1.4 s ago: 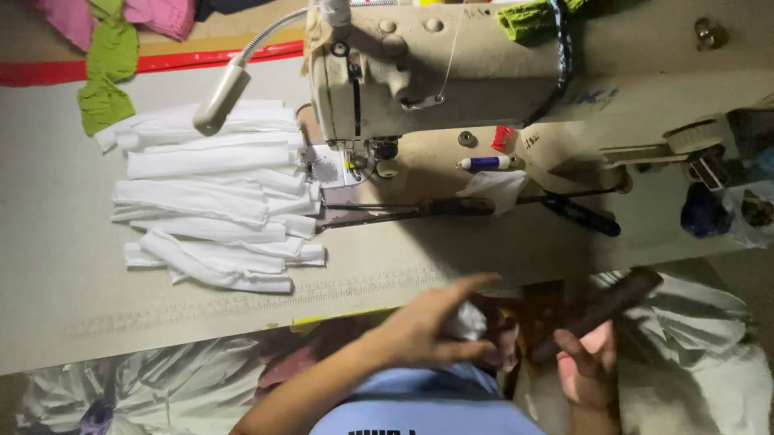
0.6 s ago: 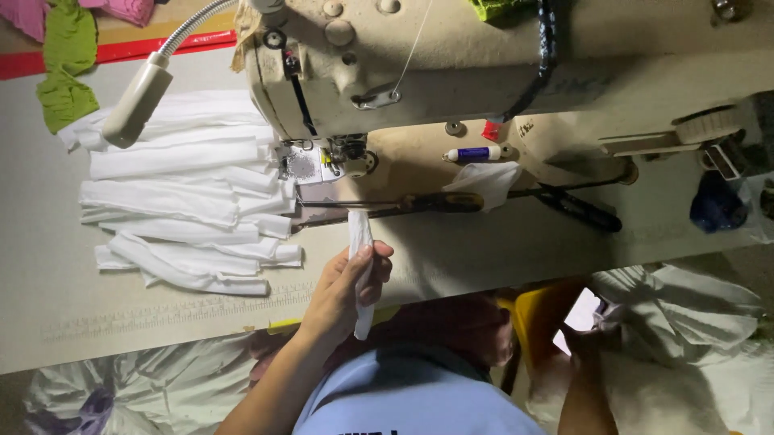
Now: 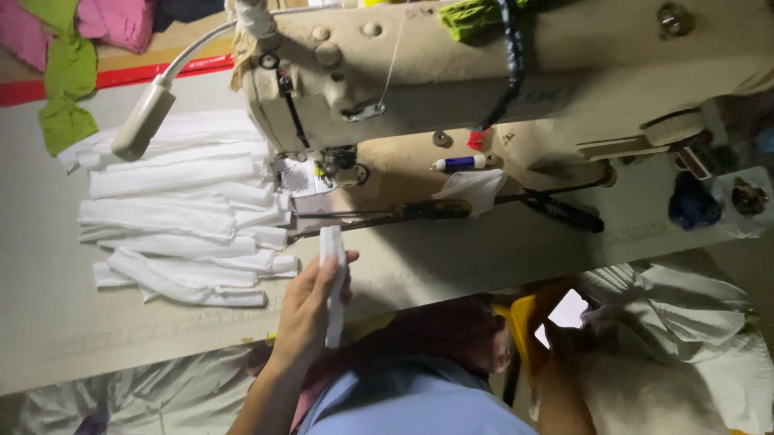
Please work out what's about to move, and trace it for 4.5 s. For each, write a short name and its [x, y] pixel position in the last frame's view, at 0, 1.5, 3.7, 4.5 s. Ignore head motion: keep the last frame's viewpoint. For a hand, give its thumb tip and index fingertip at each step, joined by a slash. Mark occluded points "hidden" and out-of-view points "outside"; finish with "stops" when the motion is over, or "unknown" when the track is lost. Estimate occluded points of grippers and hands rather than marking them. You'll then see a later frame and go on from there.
smartphone: [562, 318] [518, 390] stops
long screwdriver with black and yellow handle: [397, 211] [437, 226] [496, 251] [507, 263]
white fabric strip: [333, 284] [379, 172] [353, 203] [353, 203]
left hand: [332, 258]/[359, 256] [373, 212]/[360, 210] [316, 350]/[322, 331] [312, 354]/[324, 333]
right hand: [581, 305]/[578, 302] [465, 256]/[452, 226] [586, 239]/[550, 223] [575, 245]/[561, 244]

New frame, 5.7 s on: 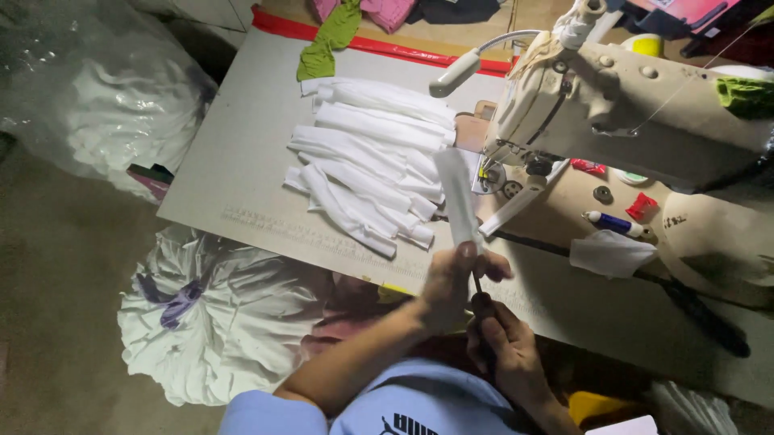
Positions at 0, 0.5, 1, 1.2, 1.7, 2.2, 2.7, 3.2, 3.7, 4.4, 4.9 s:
long screwdriver with black and yellow handle: [478, 290] [469, 293] [478, 297] [483, 300] [482, 327] [708, 355] [633, 256] [456, 265] [429, 213] [540, 259] [692, 275]
white fabric strip: [458, 199] [445, 224] [469, 218] [474, 232] [411, 212] [546, 341] [555, 251] [569, 212] stops
white fabric strip: [341, 216] [341, 216] [341, 216] [341, 216] [341, 216] [341, 216] [341, 216] [347, 214] [408, 244] [456, 300] [503, 288]
left hand: [465, 247]/[499, 263] [454, 251]/[474, 265] [472, 245]/[482, 270] [471, 248]/[484, 272] [401, 198]/[419, 211] [456, 353]/[433, 352] [522, 263]/[517, 249] [355, 222]/[350, 221] [401, 273]/[405, 270] [437, 296]/[446, 288] [469, 298]/[447, 293]
right hand: [488, 323]/[471, 314] [476, 322]/[463, 310] [486, 325]/[475, 312] [491, 329]/[478, 320] [495, 358]/[491, 353] [591, 346]/[636, 347] [560, 264]/[615, 263] [450, 288]/[461, 280] [417, 267]/[414, 244] [475, 314]/[481, 293] [554, 287]/[586, 264]

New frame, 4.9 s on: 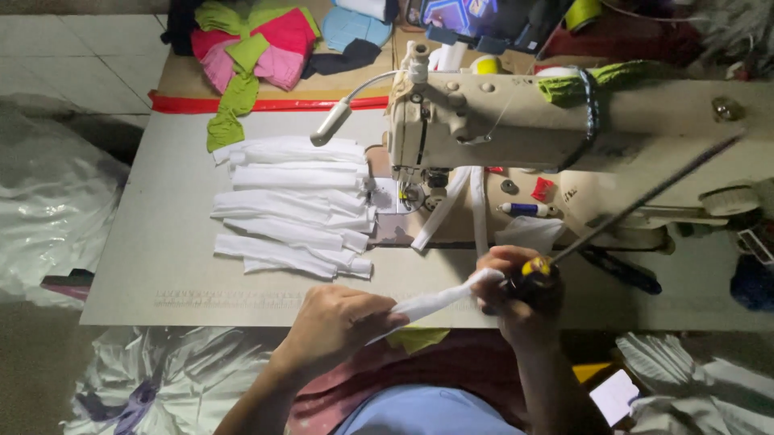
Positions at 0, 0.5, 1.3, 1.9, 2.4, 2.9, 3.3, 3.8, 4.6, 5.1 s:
long screwdriver with black and yellow handle: [574, 245] [509, 219] [513, 264] [515, 260] [528, 271] [530, 279] [520, 283] [518, 299] [490, 302] [494, 289]
white fabric strip: [433, 301] [427, 290] [372, 268] [382, 261] [399, 274] [392, 285] [401, 300] [398, 314] [375, 311] [406, 241]
left hand: [404, 320]/[386, 321] [418, 314]/[411, 272] [373, 248]/[382, 259] [387, 249]/[396, 254] [415, 272]/[422, 265] [404, 279]/[408, 276] [408, 303]/[421, 287] [423, 306]/[423, 307] [397, 304]/[409, 301] [407, 269]/[401, 266]
right hand: [477, 287]/[496, 259] [452, 268]/[456, 261] [535, 278]/[527, 242] [531, 271]/[526, 240] [540, 282]/[537, 247] [542, 290]/[539, 253] [526, 293]/[525, 264] [524, 304]/[521, 277] [501, 312]/[498, 288] [502, 310]/[501, 282]

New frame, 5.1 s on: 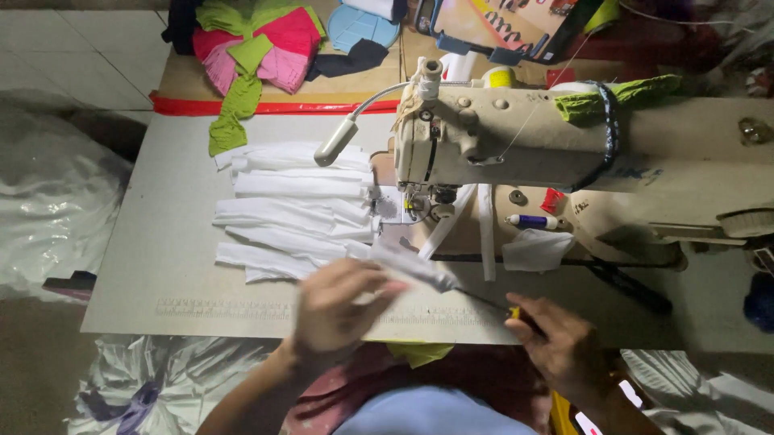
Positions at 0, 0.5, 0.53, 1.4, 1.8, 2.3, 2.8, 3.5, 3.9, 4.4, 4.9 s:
long screwdriver with black and yellow handle: [498, 307] [425, 312] [423, 313] [419, 309] [416, 331] [417, 312] [415, 328] [474, 291] [587, 264] [537, 298] [505, 308]
white fabric strip: [409, 266] [344, 261] [345, 264] [369, 268] [369, 279] [403, 312] [377, 303] [439, 344] [448, 323] [461, 354] [452, 354]
left hand: [409, 292]/[403, 289] [330, 251]/[372, 263] [337, 254]/[380, 267] [358, 260]/[397, 281] [383, 290]/[408, 311] [434, 343]/[439, 330] [365, 271]/[409, 273] [428, 326]/[420, 363] [382, 349]/[367, 368] [435, 363]/[430, 382] [455, 376]/[445, 325]
right hand: [507, 330]/[506, 300] [447, 347]/[440, 309] [444, 346]/[437, 310] [436, 346]/[425, 317] [436, 355]/[418, 345] [463, 342]/[437, 356] [440, 339]/[414, 361] [434, 358]/[460, 345] [500, 302]/[533, 298] [483, 345]/[497, 343] [486, 342]/[496, 341]

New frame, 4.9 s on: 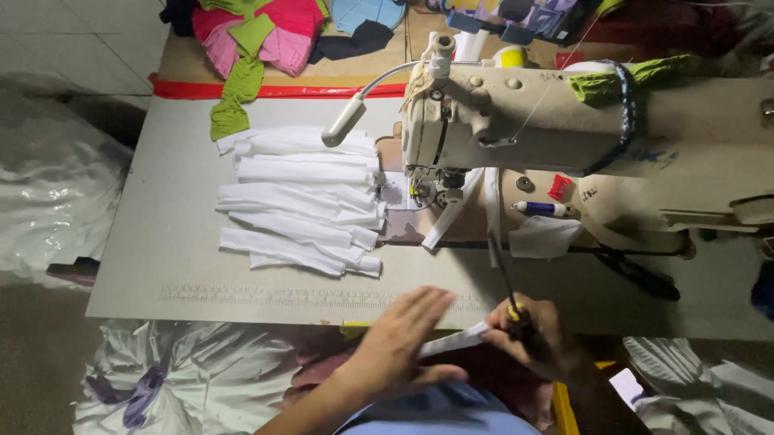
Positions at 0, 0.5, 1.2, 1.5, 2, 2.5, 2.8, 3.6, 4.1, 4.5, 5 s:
long screwdriver with black and yellow handle: [509, 295] [514, 299] [484, 299] [488, 266] [485, 253] [478, 247] [466, 261] [508, 256] [516, 263] [518, 273] [528, 283]
white fabric strip: [457, 340] [461, 238] stops
white fabric strip: hidden hidden [382, 268] [421, 290] [417, 305] [418, 302] [368, 256] [370, 264] [370, 265] [401, 284] [398, 297]
left hand: [459, 362]/[449, 311] [379, 206]/[385, 204] [371, 258]/[362, 250] [425, 288]/[415, 293] [431, 296]/[418, 299] [419, 297]/[417, 280] [369, 259]/[379, 257] [368, 242]/[375, 251] [377, 253]/[379, 272] [420, 283]/[427, 272] [397, 293]/[407, 287]
right hand: [489, 329]/[500, 327] [498, 323]/[507, 320] [472, 336]/[490, 321] [424, 315]/[457, 312] [432, 288]/[458, 299] [426, 286]/[440, 295] [468, 296]/[465, 294] [532, 281]/[531, 236] [532, 283]/[540, 236] [535, 284]/[541, 249] [546, 300]/[549, 265]

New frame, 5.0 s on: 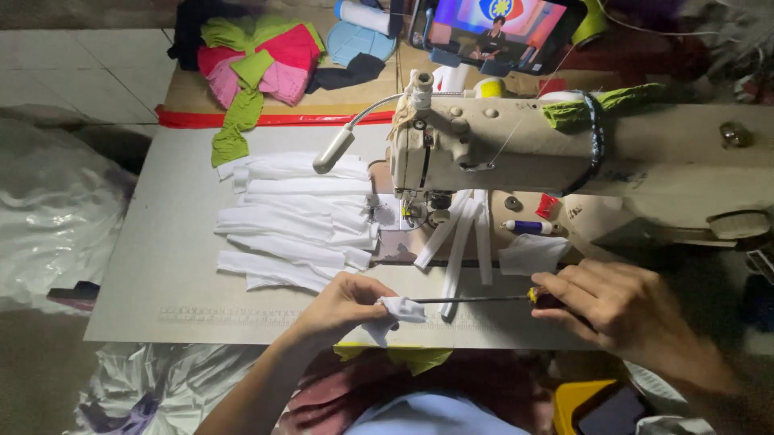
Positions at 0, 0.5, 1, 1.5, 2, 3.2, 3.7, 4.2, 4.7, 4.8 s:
long screwdriver with black and yellow handle: [518, 298] [504, 298] [495, 308] [444, 299] [423, 321] [376, 338] [378, 335] [450, 337] [589, 306] [490, 332]
white fabric strip: [393, 314] [410, 306] [399, 307] [356, 234] [376, 247] [318, 282] [349, 293] [435, 360] [519, 286] [440, 352]
left hand: [391, 310]/[401, 304] [425, 305]/[430, 301] [407, 308]/[412, 301] [345, 258]/[377, 253] [371, 267]/[417, 280] [301, 276]/[343, 287] [338, 301]/[384, 309] [322, 294]/[337, 321] [375, 377]/[364, 373] [420, 380]/[423, 337]
right hand: [535, 315]/[536, 280] [519, 311]/[522, 277] [506, 326]/[505, 297] [457, 320]/[452, 305] [426, 328]/[415, 323] [393, 351]/[389, 368] [401, 346]/[386, 367] [419, 372]/[440, 364] [519, 323]/[544, 322] [451, 364]/[473, 352]

